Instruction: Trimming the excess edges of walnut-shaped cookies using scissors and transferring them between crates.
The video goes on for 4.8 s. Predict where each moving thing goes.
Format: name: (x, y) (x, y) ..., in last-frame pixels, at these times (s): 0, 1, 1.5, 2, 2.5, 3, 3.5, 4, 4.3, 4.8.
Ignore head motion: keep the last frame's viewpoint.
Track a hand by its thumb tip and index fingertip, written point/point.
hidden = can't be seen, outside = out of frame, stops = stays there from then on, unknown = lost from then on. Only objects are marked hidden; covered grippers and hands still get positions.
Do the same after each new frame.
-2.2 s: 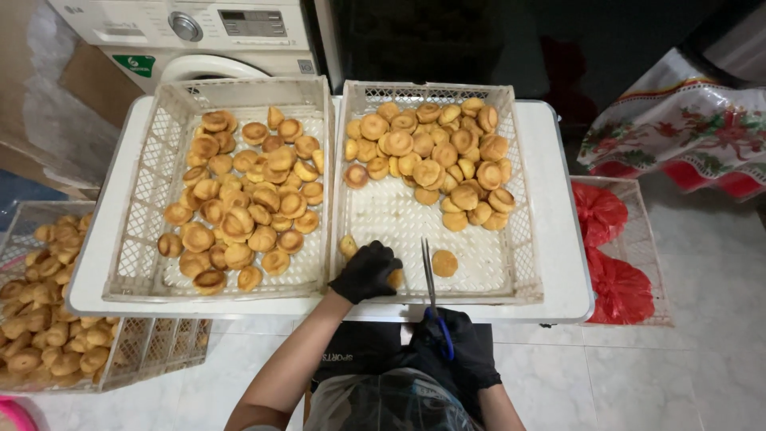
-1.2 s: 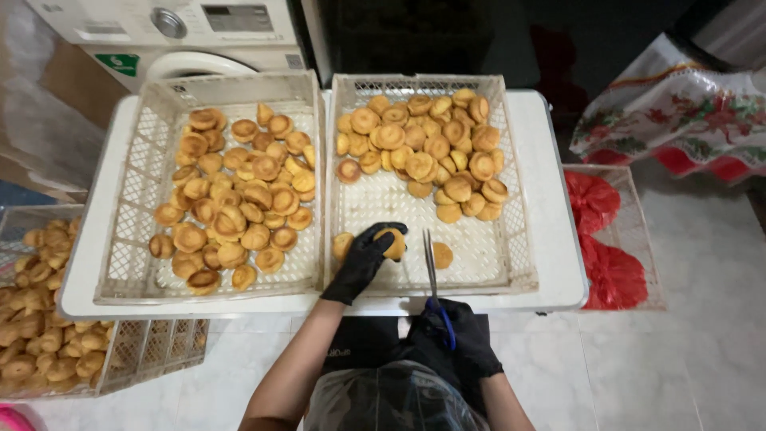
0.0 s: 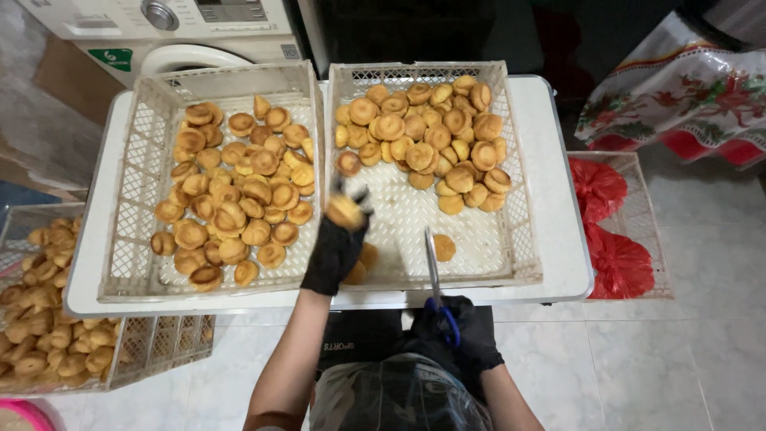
blue-handled scissors: (437, 297) (431, 298) (417, 307) (417, 307) (419, 307) (432, 296) (433, 292) (420, 301) (417, 299) (425, 293)
golden round cookie: hidden (372, 228) (370, 235) (370, 234) (392, 266) hidden hidden hidden hidden hidden
golden round cookie: (342, 239) (342, 239) (342, 239) (342, 239) (342, 239) (358, 237) (371, 235) (385, 220) (388, 227) (393, 248)
left hand: (364, 223)/(357, 199) (375, 231)/(385, 206) (368, 232)/(374, 213) (371, 236)/(376, 216) (396, 266)/(405, 252) (367, 243)/(368, 241) (372, 232)/(369, 222) (392, 237)/(376, 200) (395, 248)/(379, 208) (393, 260)/(390, 227)
right hand: (434, 325)/(435, 305) (429, 320)/(427, 304) (416, 334)/(410, 315) (418, 339)/(408, 317) (418, 331)/(412, 320) (430, 318)/(429, 306) (424, 309)/(424, 311) (419, 323)/(410, 309) (413, 321)/(405, 310) (420, 314)/(416, 306)

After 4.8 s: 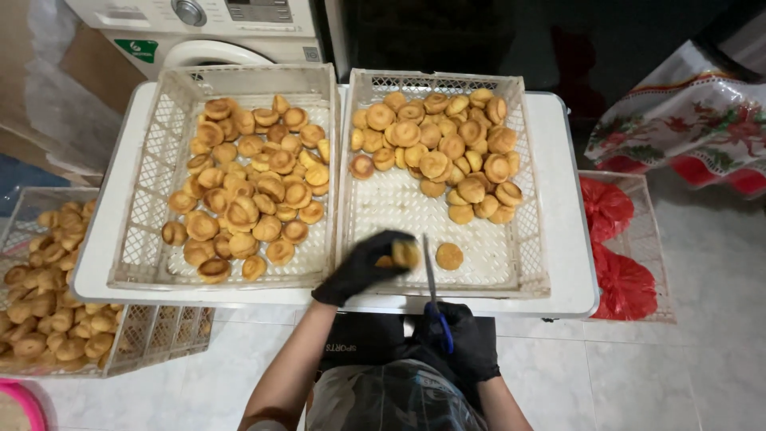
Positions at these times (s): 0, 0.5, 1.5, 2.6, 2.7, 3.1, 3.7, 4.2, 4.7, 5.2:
blue-handled scissors: (433, 300) (437, 297) (439, 296) (428, 307) (431, 303) (458, 300) (453, 298) (448, 300) (441, 307) (441, 302)
golden round cookie: (388, 269) (390, 271) (394, 231) (416, 263) (415, 264) hidden hidden hidden hidden hidden
golden round cookie: (449, 256) (449, 256) (449, 256) (449, 256) (449, 256) (449, 256) (452, 248) (420, 218) (415, 221) (416, 251)
left hand: (405, 265)/(404, 232) (395, 287)/(393, 262) (389, 216)/(406, 209) (422, 288)/(408, 223) (422, 284)/(421, 237) (444, 243)/(449, 212) (454, 252)/(459, 229) (420, 220)/(420, 196) (414, 223)/(418, 201) (416, 257)/(421, 231)
right hand: (427, 321)/(423, 313) (429, 317)/(436, 325) (430, 310)/(435, 322) (421, 332)/(421, 320) (430, 331)/(429, 314) (433, 326)/(441, 319) (438, 318)/(443, 323) (447, 327)/(449, 302) (440, 330)/(440, 303) (428, 324)/(437, 321)

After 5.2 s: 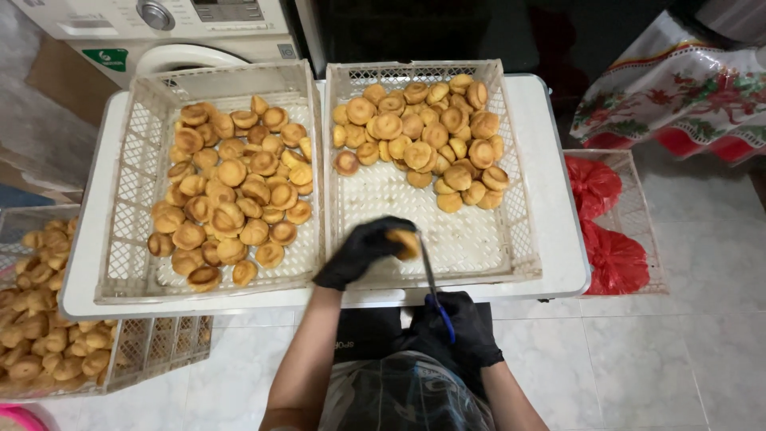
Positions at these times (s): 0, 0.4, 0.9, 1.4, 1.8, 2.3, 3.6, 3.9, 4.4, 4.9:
blue-handled scissors: (433, 291) (451, 287) (531, 280) (498, 283) (470, 295) (450, 302) (464, 295) (483, 290) (486, 285) (452, 303)
white plastic crate of cookies: (425, 178) (428, 176) (480, 178) (471, 193) stops
golden round cookie: hidden hidden hidden hidden hidden (419, 219) (299, 201) hidden hidden hidden
golden round cookie: hidden hidden hidden (474, 230) (474, 230) (474, 230) (474, 230) (472, 227) (469, 222) (418, 223)
left hand: (404, 248)/(407, 222) (402, 288)/(389, 280) (458, 259)/(461, 225) (437, 283)/(414, 273) (417, 231)/(415, 201) (413, 225)/(407, 193) (399, 222)/(409, 192) (477, 252)/(487, 232) (476, 236)/(482, 206) (429, 241)/(412, 202)
right hand: (423, 315)/(431, 311) (437, 311)/(440, 301) (499, 305)/(500, 306) (477, 303)/(481, 294) (455, 310)/(462, 316) (447, 315)/(455, 319) (461, 308)/(456, 308) (461, 314)/(467, 315) (470, 300)/(471, 301) (446, 328)/(442, 308)

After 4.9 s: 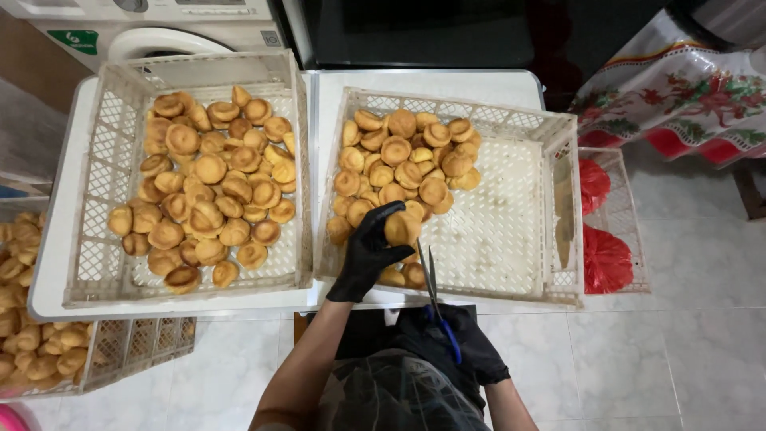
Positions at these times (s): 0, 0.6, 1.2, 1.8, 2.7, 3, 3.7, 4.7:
blue-handled scissors: (436, 308) (431, 315) (433, 300) (435, 291) (413, 311) (414, 312) (432, 290) (416, 307)
golden round cookie: (402, 229) (407, 241) (380, 237) hidden hidden hidden hidden hidden
golden round cookie: hidden hidden hidden (370, 251) (374, 230) (391, 254) hidden hidden
left hand: (413, 248)/(396, 207) (414, 264)/(406, 217) (374, 237)/(374, 205) (365, 263)/(374, 233) (381, 251)/(357, 208) (394, 279)/(379, 228) (391, 246)/(403, 225) (370, 233)/(363, 207)
right hand: (430, 333)/(426, 312) (426, 333)/(420, 313) (419, 323)/(423, 316) (421, 306)/(431, 321) (407, 334)/(407, 318) (406, 339)/(411, 316) (423, 322)/(426, 305) (414, 335)/(419, 305)

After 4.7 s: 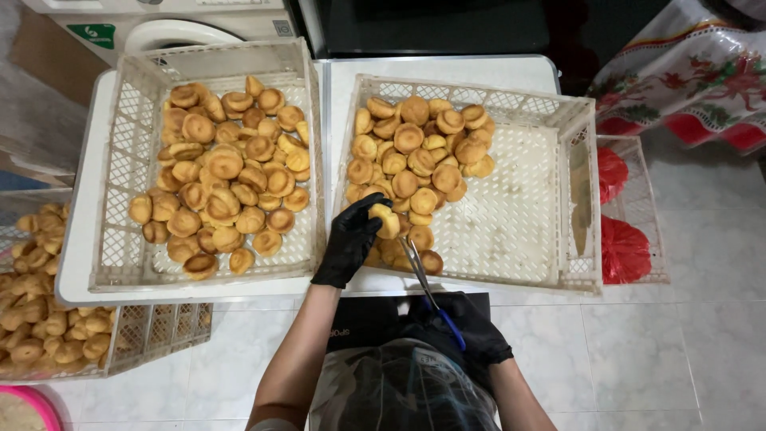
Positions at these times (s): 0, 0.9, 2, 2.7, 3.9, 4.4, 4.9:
blue-handled scissors: (430, 296) (443, 282) (430, 290) (424, 294) (444, 278) (445, 279) (427, 295)
golden round cookie: (384, 220) (264, 175) hidden hidden hidden hidden hidden
golden round cookie: hidden hidden (392, 214) (406, 242) hidden hidden hidden
golden round cookie: hidden hidden hidden hidden hidden (390, 204) (384, 219)
left hand: (384, 221)/(377, 195) (358, 220)/(353, 176) (400, 235)/(380, 194) (408, 265)/(400, 219) (403, 268)/(412, 253) (387, 203)/(395, 181) (385, 218)/(392, 197)
right hand: (428, 323)/(433, 294) (434, 317)/(438, 301) (429, 315)/(424, 298) (417, 315)/(414, 299) (434, 298)/(435, 301) (435, 303)/(441, 305) (429, 321)/(424, 303)

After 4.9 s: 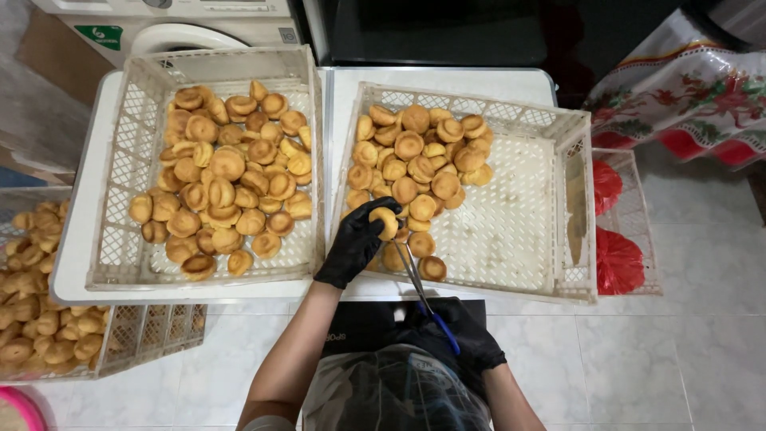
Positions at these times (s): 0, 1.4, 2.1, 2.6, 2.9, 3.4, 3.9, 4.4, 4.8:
blue-handled scissors: (424, 299) (439, 286) (420, 300) (418, 300) (417, 298) (423, 294) (431, 284) stops
golden round cookie: hidden hidden (379, 220) (378, 220) (396, 240) (385, 243) hidden hidden hidden
left hand: (383, 222)/(391, 202) (380, 240)/(383, 217) (385, 240)/(368, 205) (384, 239)/(368, 204) (397, 261)/(387, 221) (398, 265)/(388, 209) (371, 224)/(373, 226) (396, 233)/(390, 207) (390, 217)/(384, 188)
right hand: (425, 326)/(420, 308) (430, 308)/(431, 310) (422, 325)/(418, 306) (419, 328)/(417, 306) (414, 333)/(417, 298) (414, 319)/(420, 313) (424, 304)/(422, 305) stops

